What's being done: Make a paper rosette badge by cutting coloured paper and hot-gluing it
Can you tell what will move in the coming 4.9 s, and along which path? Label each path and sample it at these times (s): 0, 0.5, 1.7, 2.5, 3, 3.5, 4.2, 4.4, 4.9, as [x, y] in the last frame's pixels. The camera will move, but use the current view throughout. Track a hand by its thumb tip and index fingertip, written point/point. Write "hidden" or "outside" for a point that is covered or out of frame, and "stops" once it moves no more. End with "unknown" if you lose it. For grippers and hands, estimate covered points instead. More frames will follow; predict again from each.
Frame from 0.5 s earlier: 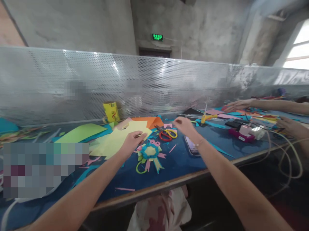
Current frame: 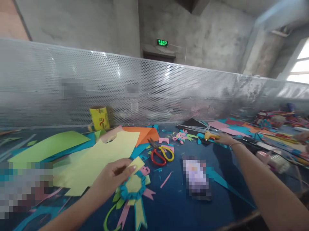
small pale yellow paper piece: [137, 164] [148, 186] [175, 205] [174, 206] [175, 206] [160, 174] [147, 156] stops
yellow hot glue gun: hidden hidden [203, 185] [202, 184] [202, 180] [226, 159] [230, 172] stops
left hand: [138, 167]/[128, 178] [148, 186]/[138, 199] [172, 205]/[166, 209] [172, 205]/[166, 207] [173, 207]/[167, 209] [162, 174]/[154, 180] [146, 162]/[145, 168] [145, 161]/[145, 167] [146, 163]/[148, 166]

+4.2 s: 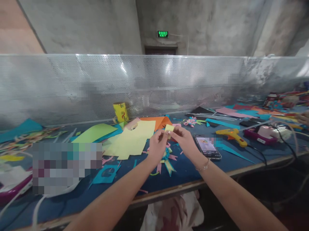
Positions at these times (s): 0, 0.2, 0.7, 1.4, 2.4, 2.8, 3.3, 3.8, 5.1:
small pale yellow paper piece: [169, 129] [168, 129] [170, 130] [171, 131] [173, 134] [173, 132] [173, 132] [184, 159] [185, 164]
yellow hot glue gun: [233, 135] [233, 135] [233, 135] [233, 135] [233, 135] [233, 135] [233, 135] [229, 134] [201, 149]
left hand: [169, 132]/[168, 138] [168, 131]/[168, 137] [169, 133]/[170, 136] [170, 134]/[171, 137] [171, 135]/[172, 141] [172, 135]/[172, 142] [172, 135]/[172, 141] [183, 157]/[179, 162] [184, 158]/[181, 164]
right hand: [169, 132]/[171, 135] [170, 132]/[170, 133] [172, 132]/[171, 133] [172, 131]/[172, 134] [173, 132]/[173, 132] [172, 132]/[172, 133] [176, 134]/[176, 137] [225, 137]/[233, 136] [210, 156]/[210, 151]

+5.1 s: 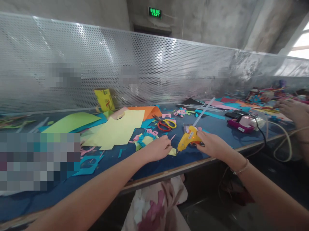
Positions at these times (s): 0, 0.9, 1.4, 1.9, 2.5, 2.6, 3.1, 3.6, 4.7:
small pale yellow paper piece: [172, 151] [172, 152] [172, 152] [161, 124] [148, 115] [149, 115] [160, 113] [155, 121] [160, 118]
yellow hot glue gun: [189, 137] [188, 135] [191, 130] [205, 127] [220, 124] stops
blue, yellow and pink paper rosette: [147, 140] [147, 140] [147, 140] [147, 140] [147, 140] [147, 140] [149, 142] [151, 142] [143, 126]
left hand: [172, 147]/[168, 152] [171, 147]/[169, 152] [170, 146]/[168, 152] [160, 123]/[160, 127] [147, 116]/[148, 119] [148, 116]/[150, 119] [150, 137]/[139, 141] [148, 142]/[148, 132] [142, 124]/[138, 122]
right hand: [196, 144]/[196, 139] [196, 141]/[196, 137] [199, 135]/[199, 131] [201, 119]/[204, 119] [153, 118]/[153, 118] [153, 119]/[151, 118] [162, 117]/[161, 115] [159, 124]/[157, 121] [162, 120]/[163, 117]

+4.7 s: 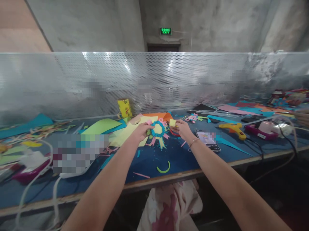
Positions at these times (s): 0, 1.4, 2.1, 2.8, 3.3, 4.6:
small pale yellow paper piece: [172, 123] [173, 120] [168, 123] [164, 131] [162, 136] [166, 130]
blue, yellow and pink paper rosette: [158, 130] [156, 125] [155, 121] [153, 119] [156, 117] [160, 118]
left hand: [157, 128]/[154, 126] [154, 124]/[151, 122] [153, 125]/[148, 120] [152, 123]/[149, 121] [154, 121]/[150, 119] [158, 121]/[156, 119]
right hand: [175, 125]/[175, 122] [176, 124]/[175, 120] [170, 125]/[170, 123] [166, 133]/[163, 130] [163, 139]/[162, 138] [163, 128]/[162, 127]

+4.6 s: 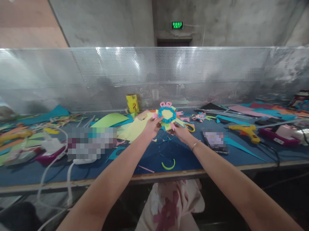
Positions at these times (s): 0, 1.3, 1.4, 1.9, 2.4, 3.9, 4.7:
blue, yellow and pink paper rosette: [167, 114] [167, 113] [165, 112] [169, 114] [169, 115] [165, 115] [168, 131]
right hand: [169, 125]/[168, 124] [172, 124]/[170, 121] [171, 127]/[169, 122] [171, 121]/[173, 123] [171, 122]/[174, 123] [173, 121]/[175, 119] [171, 126]/[172, 124]

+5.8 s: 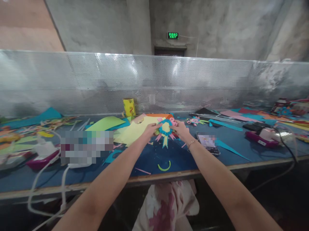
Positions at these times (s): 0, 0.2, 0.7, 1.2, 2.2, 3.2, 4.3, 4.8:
blue, yellow and pink paper rosette: [166, 127] [165, 127] [165, 128] [166, 130] [165, 130] [166, 128] [165, 135] [165, 139]
right hand: [169, 128]/[170, 122] [169, 127]/[171, 122] [168, 130]/[171, 126] [168, 130]/[170, 124] [167, 129]/[169, 123] [170, 126]/[172, 122] [167, 131]/[169, 127] [172, 130]/[171, 129]

